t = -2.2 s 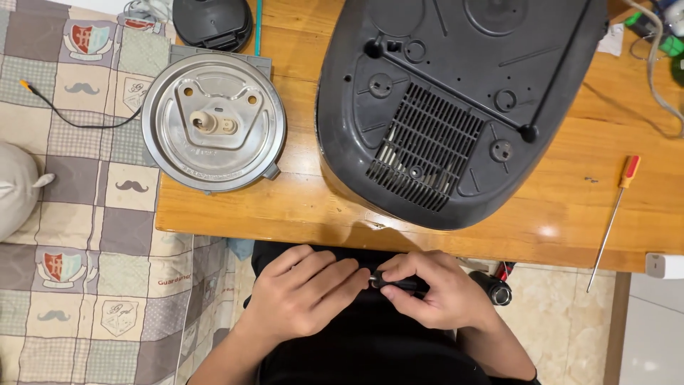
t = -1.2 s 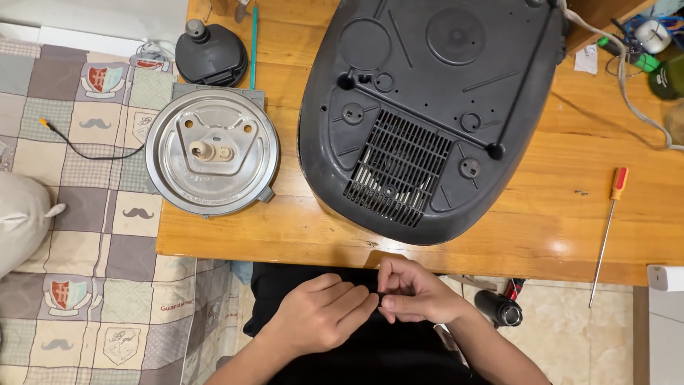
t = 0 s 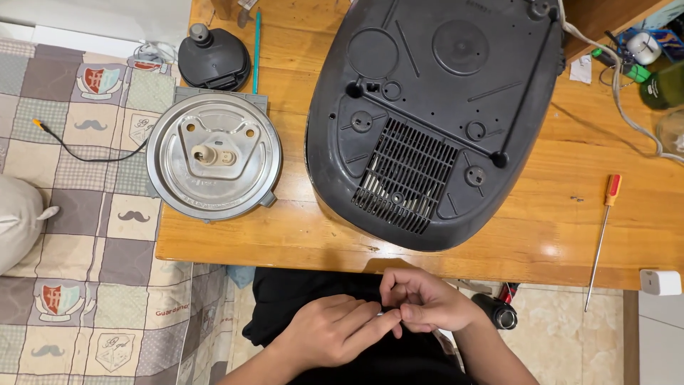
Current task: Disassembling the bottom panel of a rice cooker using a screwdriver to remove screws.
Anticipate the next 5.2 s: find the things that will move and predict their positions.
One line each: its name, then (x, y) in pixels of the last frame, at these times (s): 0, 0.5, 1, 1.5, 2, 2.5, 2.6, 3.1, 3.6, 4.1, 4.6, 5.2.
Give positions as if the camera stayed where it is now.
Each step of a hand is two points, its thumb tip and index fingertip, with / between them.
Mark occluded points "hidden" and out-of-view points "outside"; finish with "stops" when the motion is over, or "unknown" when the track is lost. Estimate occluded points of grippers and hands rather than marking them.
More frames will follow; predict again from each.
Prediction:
black-handled flathead screwdriver: (393, 311) (417, 303) (425, 304) (449, 293) (507, 322) (500, 321) (490, 324) (472, 327) (512, 350) (613, 218) (606, 195) (600, 230)
rice cooker with black base: (431, 120) (431, 120) (431, 120) (431, 120) (431, 120) (431, 120) (430, 121) (431, 120) (431, 123) (442, 125) (450, 125) (448, 117)
left hand: (382, 320)/(395, 309) (377, 304)/(381, 293) (389, 310)/(384, 300) (366, 284)/(368, 282) (395, 252)/(386, 245) (386, 231)/(327, 185) (386, 233)/(329, 185) (386, 233)/(337, 189) (384, 236)/(341, 192) (361, 223)/(343, 165) (355, 221)/(338, 156) (320, 191)/(312, 118)
right hand: (403, 310)/(390, 305) (417, 315)/(418, 300) (423, 315)/(412, 300) (472, 317)/(481, 289) (496, 330)/(524, 321) (487, 324)/(523, 335) (474, 339)/(510, 335) (447, 320)/(473, 335) (508, 371)/(535, 345) (610, 212)/(631, 210) (602, 193)/(624, 188) (582, 233)/(602, 218)

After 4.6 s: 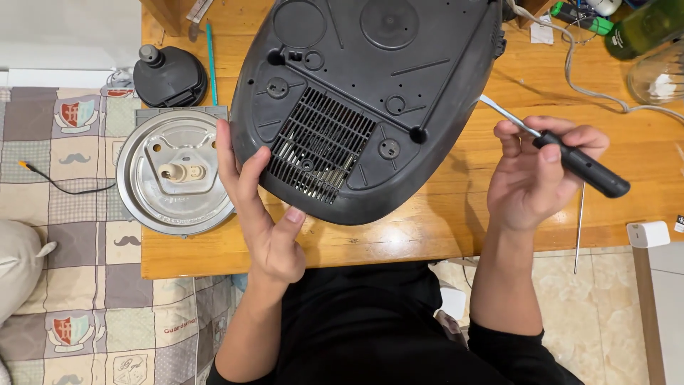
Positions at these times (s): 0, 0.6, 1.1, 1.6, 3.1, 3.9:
black-handled flathead screwdriver: (556, 147) (546, 182) (526, 191) (522, 204) (606, 85) (626, 139)
rice cooker with black base: (361, 98) (365, 91) (361, 91) (366, 88) (369, 78) (378, 83)
left hand: (297, 207)/(271, 147) (260, 184)/(240, 114) (261, 183)/(241, 114) (249, 165)/(236, 97) (251, 170)/(241, 99) (319, 202)/(282, 150)
right hand: (551, 145)/(573, 136) (529, 187)/(549, 170) (505, 190)/(524, 186) (505, 210)/(526, 202) (593, 87)/(635, 71) (627, 152)/(667, 142)

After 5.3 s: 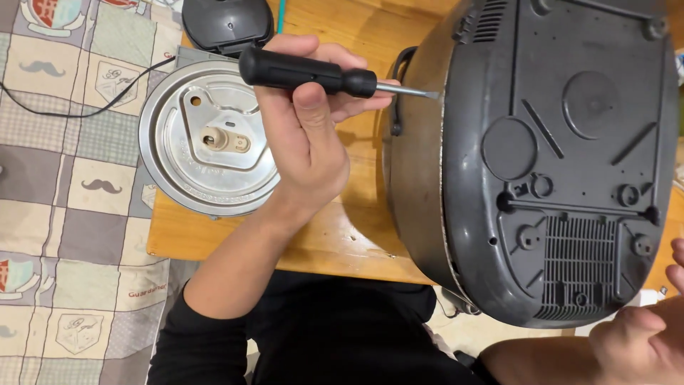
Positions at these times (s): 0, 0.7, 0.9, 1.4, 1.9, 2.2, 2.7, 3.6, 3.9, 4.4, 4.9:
black-handled flathead screwdriver: (337, 79) (348, 89) (350, 97) (362, 101) (354, 111) (373, 119) (324, 105) (270, 169) (494, 216) outside outside
rice cooker with black base: (540, 160) (545, 167) (548, 168) (569, 177) (564, 175) (582, 184) (584, 187) (608, 211) (615, 221) (615, 221) (545, 181)
left hand: (312, 94)/(308, 45) (318, 100)/(311, 57) (317, 108)/(311, 65) (329, 116)/(324, 67) (322, 122)/(316, 84) (349, 136)/(343, 95) (273, 120)/(275, 79) (241, 158)/(262, 107) (529, 347)/(604, 296) (544, 375)/(530, 314) (474, 329)/(468, 271)
right hand: (648, 322)/(670, 273) (654, 318)/(656, 271) (654, 314)/(656, 272) (545, 368)/(611, 276) (544, 356)/(613, 277) outside/(648, 291) outside/(638, 287) (472, 376)/(558, 304) outside/(652, 327) outside outside

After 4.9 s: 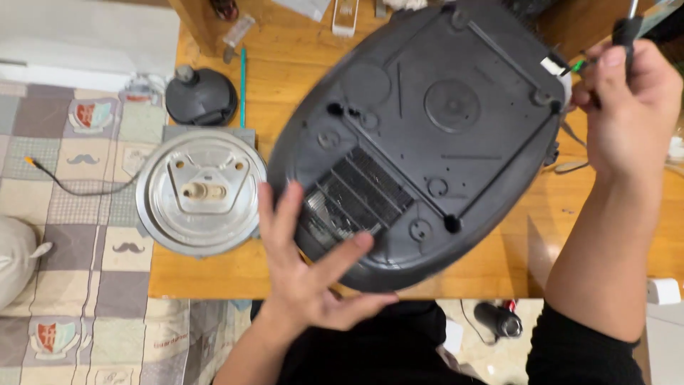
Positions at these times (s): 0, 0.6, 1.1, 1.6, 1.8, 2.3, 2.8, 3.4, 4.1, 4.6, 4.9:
black-handled flathead screwdriver: (625, 34) (629, 157) (593, 185) (578, 177) (580, 184) (595, 178) (653, 141) outside (626, 117) (604, 169) (495, 230)
rice cooker with black base: (417, 144) (375, 111) (353, 99) (349, 100) (355, 98) (366, 98) (448, 140) (428, 145) (436, 147) (439, 150) (430, 149)
left hand: (392, 294)/(365, 231) (272, 181)/(244, 138) (259, 138)/(258, 94) (252, 138)/(252, 92) (254, 139)/(256, 92) (252, 138)/(257, 89) (374, 284)/(351, 260) (379, 304)/(322, 262) (438, 287)/(358, 244) (415, 286)/(350, 275) (376, 339)/(370, 313)
right hand: (615, 48)/(600, 54) (614, 158)/(610, 141) (586, 183)/(579, 173) (585, 177)/(580, 170) (576, 183)/(565, 178) (595, 176)/(587, 167) (607, 128)/(640, 137) (671, 96)/(674, 96) (587, 103)/(625, 109) (600, 151)/(596, 149) (463, 351)/(438, 355)

